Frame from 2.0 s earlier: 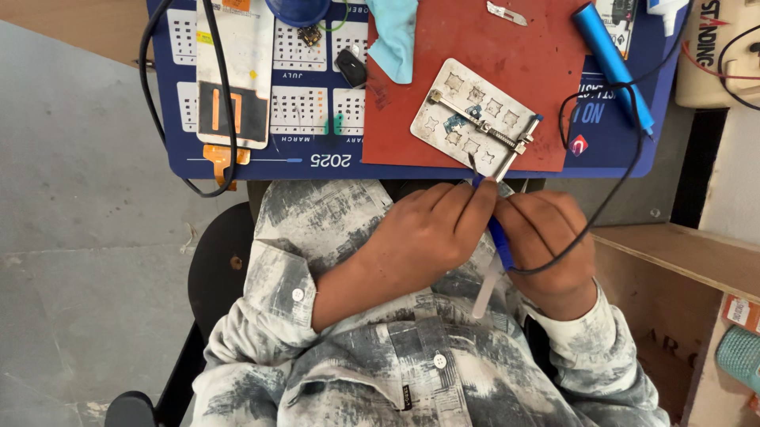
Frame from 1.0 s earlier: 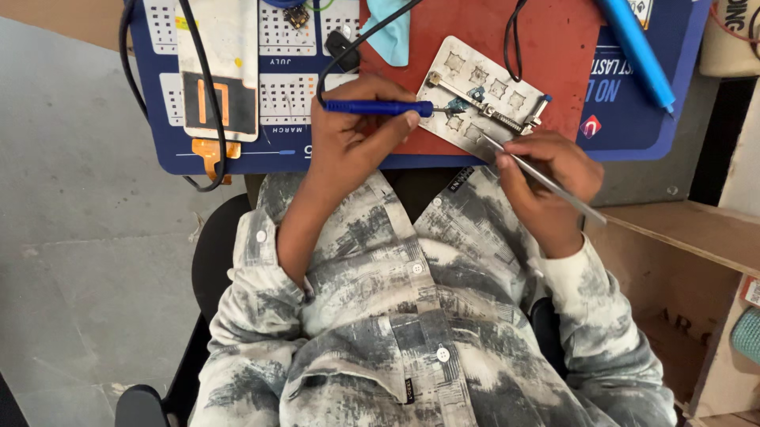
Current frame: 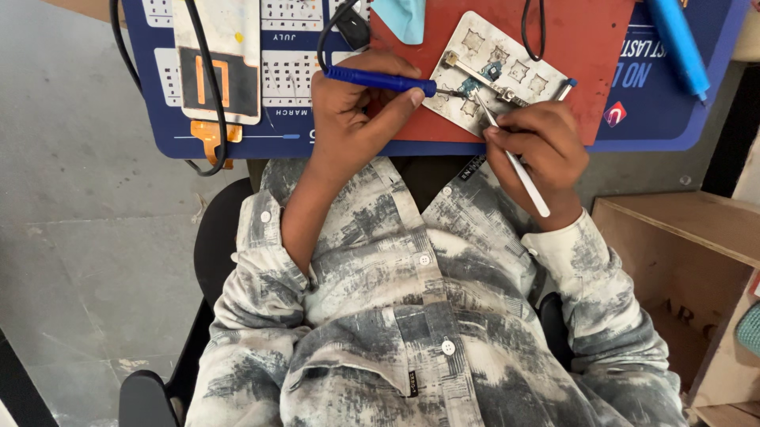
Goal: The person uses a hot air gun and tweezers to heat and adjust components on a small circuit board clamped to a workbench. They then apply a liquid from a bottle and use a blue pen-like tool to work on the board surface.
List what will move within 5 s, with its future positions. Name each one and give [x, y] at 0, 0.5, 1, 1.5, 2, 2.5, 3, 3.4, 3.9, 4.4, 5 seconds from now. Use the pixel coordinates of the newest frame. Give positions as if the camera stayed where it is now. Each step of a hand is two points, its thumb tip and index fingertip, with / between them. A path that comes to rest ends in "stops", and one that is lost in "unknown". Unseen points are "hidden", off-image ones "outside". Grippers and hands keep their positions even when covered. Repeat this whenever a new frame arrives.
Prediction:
blue soldering iron: [387, 82] [383, 81] [381, 80] [385, 83] [377, 83] [377, 86] [376, 90] [382, 91] [388, 94] [391, 96] [394, 97]
metal tweezers: [513, 157] [513, 156] [505, 154] [502, 151] [507, 151] [523, 120] [551, 113] [567, 108] [578, 102] [582, 107] [514, 178]
small blue circuit board: [479, 79] [479, 79] [478, 75] [479, 75] [480, 63] [478, 64] [468, 90] [471, 90] [469, 103] stops
left hand: [415, 92]/[411, 78] [414, 91]/[407, 77] [410, 86]/[402, 72] [411, 88]/[408, 74] [407, 91]/[403, 78] [404, 91]/[400, 79] [405, 93]/[400, 82] [409, 96]/[405, 84] [417, 100]/[414, 91] [419, 105]/[416, 94] [424, 105]/[417, 96]
right hand: [487, 129]/[499, 136] [485, 128]/[501, 139] [478, 131]/[491, 137] [480, 129]/[488, 134] [483, 127]/[495, 130] [489, 98]/[505, 95] [500, 101]/[516, 93] [513, 100]/[529, 94] [523, 99]/[536, 97] [526, 97]/[543, 95] [480, 162]/[496, 158]

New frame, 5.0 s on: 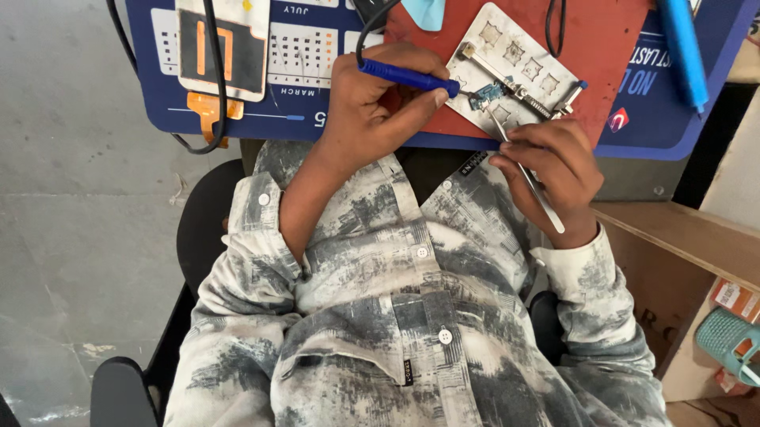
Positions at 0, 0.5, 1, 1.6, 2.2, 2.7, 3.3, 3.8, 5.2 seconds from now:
metal tweezers: [525, 171] [522, 166] [507, 169] [512, 166] [508, 162] [509, 162] [518, 157] [521, 158] [496, 172]
left hand: [444, 89]/[438, 79] [443, 87]/[437, 77] [438, 84]/[434, 74] stops
right hand: [490, 154]/[509, 149] [486, 151]/[505, 145] [481, 147]/[489, 141] [490, 140]/[494, 140] [480, 139]/[492, 134] [480, 138]/[490, 133] [489, 132]/[499, 126] [487, 133]/[501, 128] [479, 145]/[481, 135]

